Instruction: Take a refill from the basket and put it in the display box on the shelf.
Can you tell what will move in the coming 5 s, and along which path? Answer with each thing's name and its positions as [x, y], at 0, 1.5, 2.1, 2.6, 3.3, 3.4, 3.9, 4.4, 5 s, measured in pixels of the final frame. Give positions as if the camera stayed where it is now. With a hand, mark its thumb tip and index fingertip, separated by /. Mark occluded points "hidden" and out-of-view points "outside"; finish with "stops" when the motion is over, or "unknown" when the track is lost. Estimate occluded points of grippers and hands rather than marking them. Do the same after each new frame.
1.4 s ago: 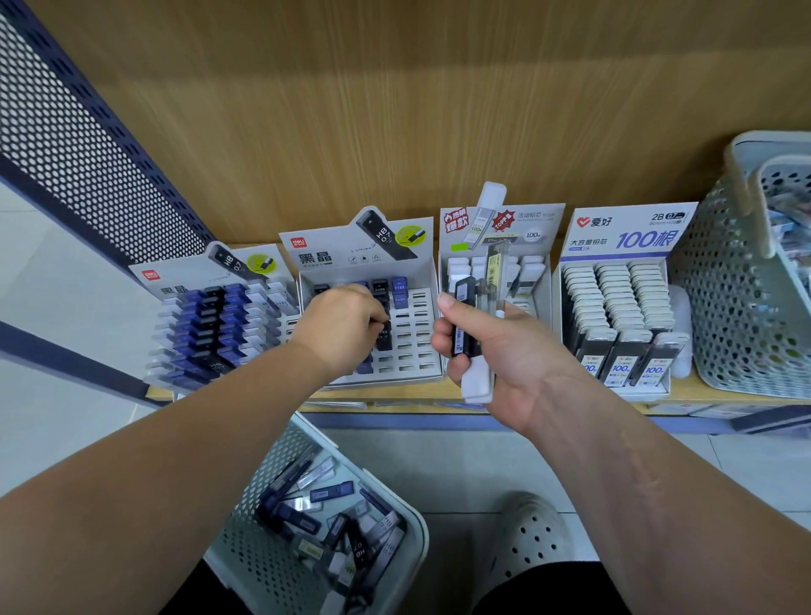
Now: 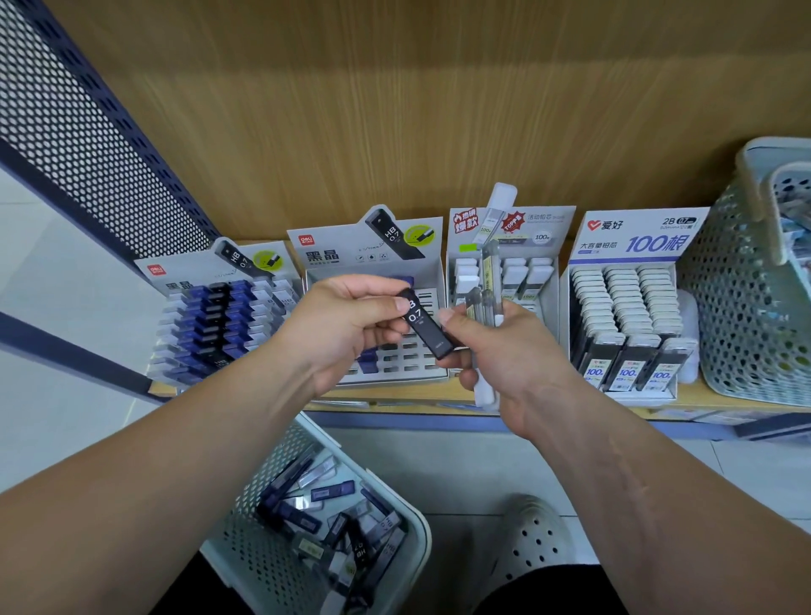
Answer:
black refill case: [426, 323] [388, 345] hidden hidden [395, 352] [395, 352] [395, 352] hidden hidden
white-capped clear refill case: [483, 361] [485, 349] [474, 341] [496, 341] [498, 288] [505, 289] [493, 291] stops
white-capped clear refill case: hidden hidden hidden [513, 332] [571, 353] [577, 352] [573, 348] stops
white-capped clear refill case: [490, 279] [504, 277] [518, 278] [556, 295] [637, 312] [646, 312] [640, 304] stops
left hand: [403, 307]/[407, 290] [385, 334]/[390, 331] [434, 322]/[428, 327] [491, 374]/[494, 343] [478, 278]/[479, 276] [492, 278]/[484, 278] [492, 272]/[473, 278] [467, 282]/[472, 285] [469, 294]/[489, 269]
right hand: [440, 308]/[460, 313] [474, 295]/[458, 306] [485, 281]/[464, 291] [523, 290]/[500, 304] [592, 318]/[576, 325] [597, 319]/[583, 324] [597, 311]/[580, 316] [596, 312]/[584, 315] [589, 311]/[582, 314]

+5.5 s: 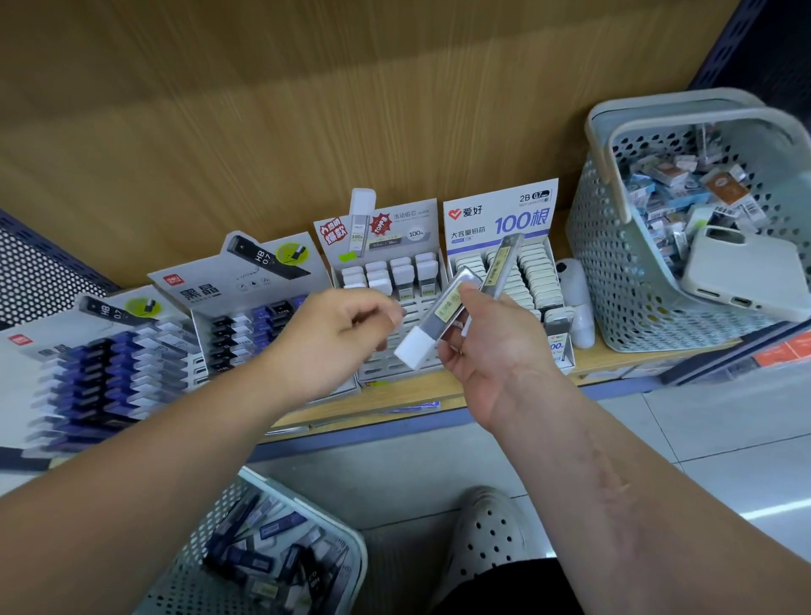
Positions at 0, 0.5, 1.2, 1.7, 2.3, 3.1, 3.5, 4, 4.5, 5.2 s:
white-capped clear refill case: [436, 320] [412, 313] [398, 289] stops
white-capped clear refill case: [498, 273] [472, 297] [493, 291] [491, 286] [477, 293] [451, 285] [439, 276] [430, 281] [426, 281] [423, 284]
left hand: [395, 314]/[406, 329] [390, 324]/[396, 306] [395, 274]/[393, 274] [397, 269]/[393, 273] [380, 297]/[403, 266] [363, 320]/[368, 280] [357, 327]/[364, 284] [348, 329]/[347, 284] [366, 365]/[349, 286] [329, 365]/[330, 296]
right hand: [462, 285]/[453, 291] [445, 314]/[428, 319] [468, 302]/[444, 310] [477, 291]/[443, 316] [490, 301]/[491, 304] [462, 251]/[457, 261] [448, 265]/[444, 269] [431, 270]/[427, 268] [427, 266]/[429, 270] [402, 296]/[406, 287]

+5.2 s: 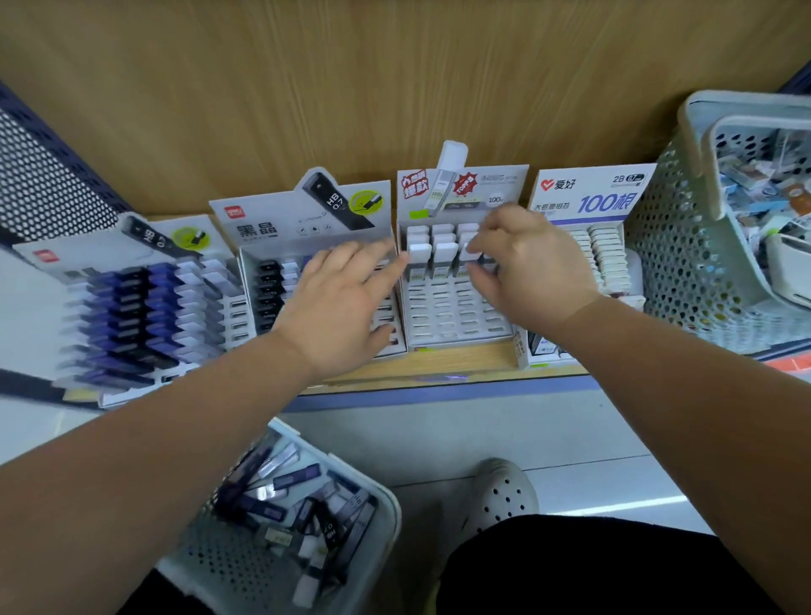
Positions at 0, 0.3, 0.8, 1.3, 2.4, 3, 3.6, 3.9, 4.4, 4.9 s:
bunch of mostly blue refill cases: [260, 489] [260, 489] [260, 489] [260, 489] [252, 487] [261, 491] [257, 493] [255, 490] [254, 500] [256, 508]
left hand: [390, 327]/[398, 255] [237, 391]/[234, 365] [143, 526]/[143, 539] [147, 496]/[155, 489] [144, 495]/[152, 484] [144, 495]/[149, 486] stops
right hand: [479, 264]/[480, 256] [350, 370]/[350, 355] [268, 517]/[273, 479] [251, 478]/[251, 442] [264, 512]/[242, 450] [268, 514]/[271, 464] [238, 508]/[277, 462] [239, 507]/[272, 466] [236, 511]/[251, 483] [231, 515]/[241, 508]

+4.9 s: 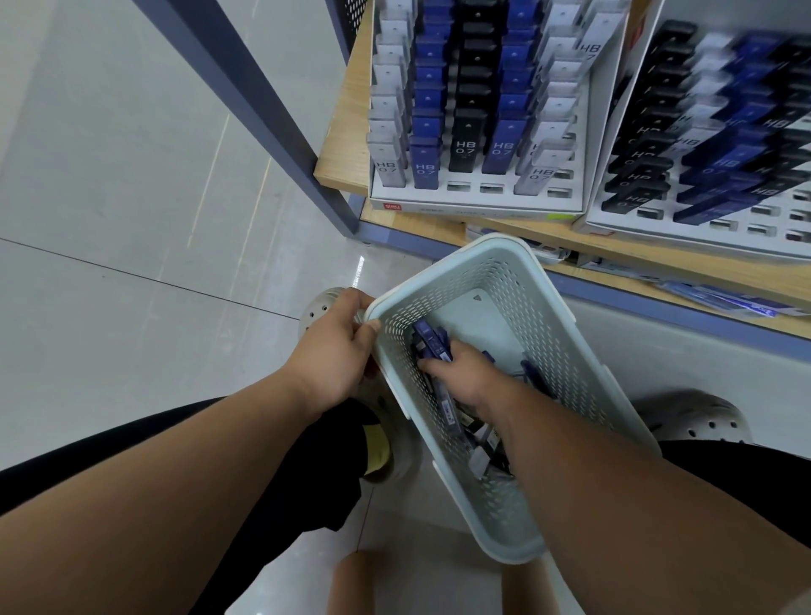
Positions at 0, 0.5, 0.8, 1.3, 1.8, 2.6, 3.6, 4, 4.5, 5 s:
small pale green plastic basket: [503, 396] [504, 401] [505, 406] [488, 412] [542, 439] stops
bunch of mostly blue refill cases: [436, 361] [437, 361] [438, 356] [475, 343] [634, 361] [672, 384] [681, 382] [676, 381] [674, 392] [669, 421]
bunch of black and grey refill cases: [496, 432] [496, 432] [496, 432] [496, 432] [496, 432] [518, 422] [523, 410] [527, 409] [537, 417] [528, 432]
left hand: [375, 315]/[380, 315] [375, 315]/[379, 315] [376, 313]/[379, 314] [347, 321]/[350, 316] [468, 349]/[449, 330] [515, 436]/[499, 415] [514, 420]/[498, 410] [522, 430]/[513, 420] [512, 422]/[501, 410] [488, 426]/[503, 411]
right hand: [419, 361]/[423, 356] [413, 372]/[418, 368] [418, 378]/[423, 369] [455, 372]/[464, 357] [596, 384]/[598, 365] [624, 392]/[658, 387] [630, 384]/[650, 374] [629, 382]/[640, 365] [625, 389]/[635, 369] [604, 417]/[619, 394]

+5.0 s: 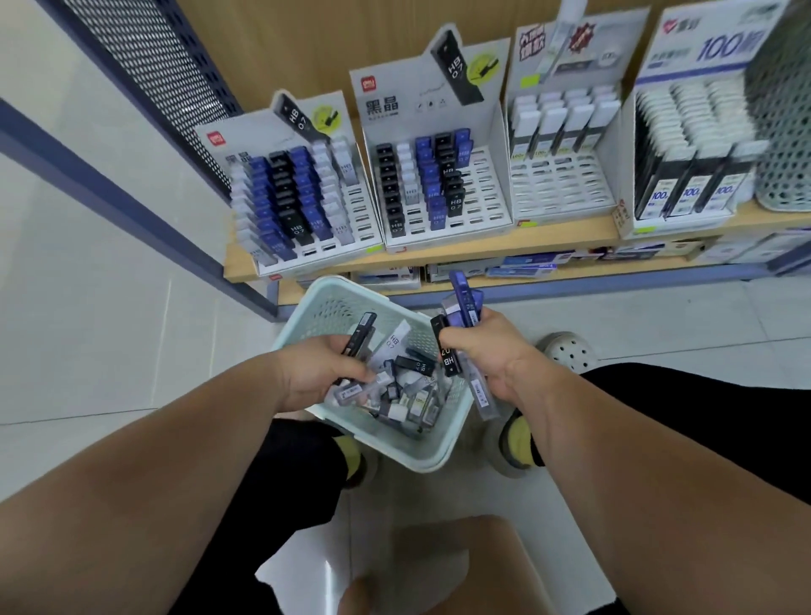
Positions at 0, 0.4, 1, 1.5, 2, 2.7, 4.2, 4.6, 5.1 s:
bunch of mostly blue refill cases: [463, 332] [447, 254] [485, 192] [492, 162] [483, 145] [472, 151] [544, 149] [550, 153] [550, 137]
bunch of black and grey refill cases: [362, 355] [324, 265] [372, 202] [388, 162] [389, 138] [361, 135] [412, 143] [420, 147] [417, 107]
translucent grey HB refill case: [390, 344] [363, 231] [429, 168] [416, 144] [412, 125] [378, 123] [411, 189] stops
translucent grey HB refill case: hidden hidden hidden hidden hidden hidden [428, 151] [435, 158] [432, 113]
left hand: [372, 385]/[377, 371] [361, 286]/[360, 259] [426, 231]/[422, 210] [428, 176]/[425, 183] [436, 179]/[435, 154] [410, 148]/[402, 162] [410, 178]/[398, 181] [415, 182]/[408, 181] [430, 146]/[420, 150]
right hand: [432, 347]/[440, 332] [401, 268]/[417, 249] [416, 215]/[416, 203] [442, 168]/[443, 163] [429, 157]/[427, 163] [425, 160]/[429, 161] [493, 162]/[501, 152] [500, 162]/[504, 151] [500, 144]/[511, 130]

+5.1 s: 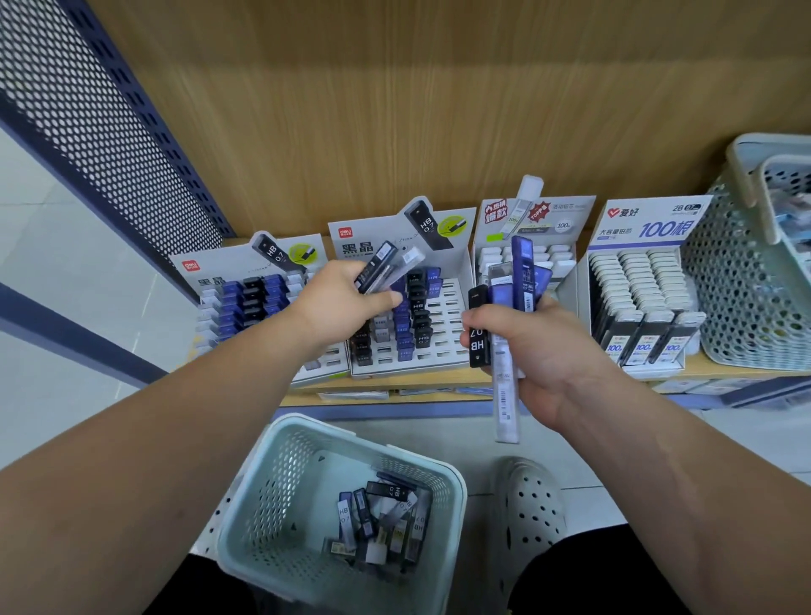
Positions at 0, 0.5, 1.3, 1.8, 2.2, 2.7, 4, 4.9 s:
bunch of mostly blue refill cases: [507, 317] [443, 284] [393, 285] [372, 300] [362, 305] [412, 296] [440, 285] [441, 288]
bunch of black and grey refill cases: [385, 271] [330, 319] [287, 308] [258, 253] [274, 251] [268, 249] [303, 259] [301, 260]
translucent grey HB refill case: [402, 266] [370, 293] [327, 291] [320, 327] [306, 331] [294, 288] [318, 293] [319, 300]
left hand: [398, 294]/[388, 297] [371, 351]/[398, 357] [334, 303]/[336, 306] [309, 266]/[303, 276] [313, 278]/[306, 278] [282, 272]/[271, 277] [310, 285]/[301, 287] [316, 289]/[316, 282]
right hand: [460, 318]/[471, 303] [393, 289]/[397, 270] [338, 284]/[342, 267] [321, 316]/[319, 292] [309, 325]/[302, 297] [361, 301]/[376, 288] [390, 283]/[398, 268] [395, 289]/[398, 279]

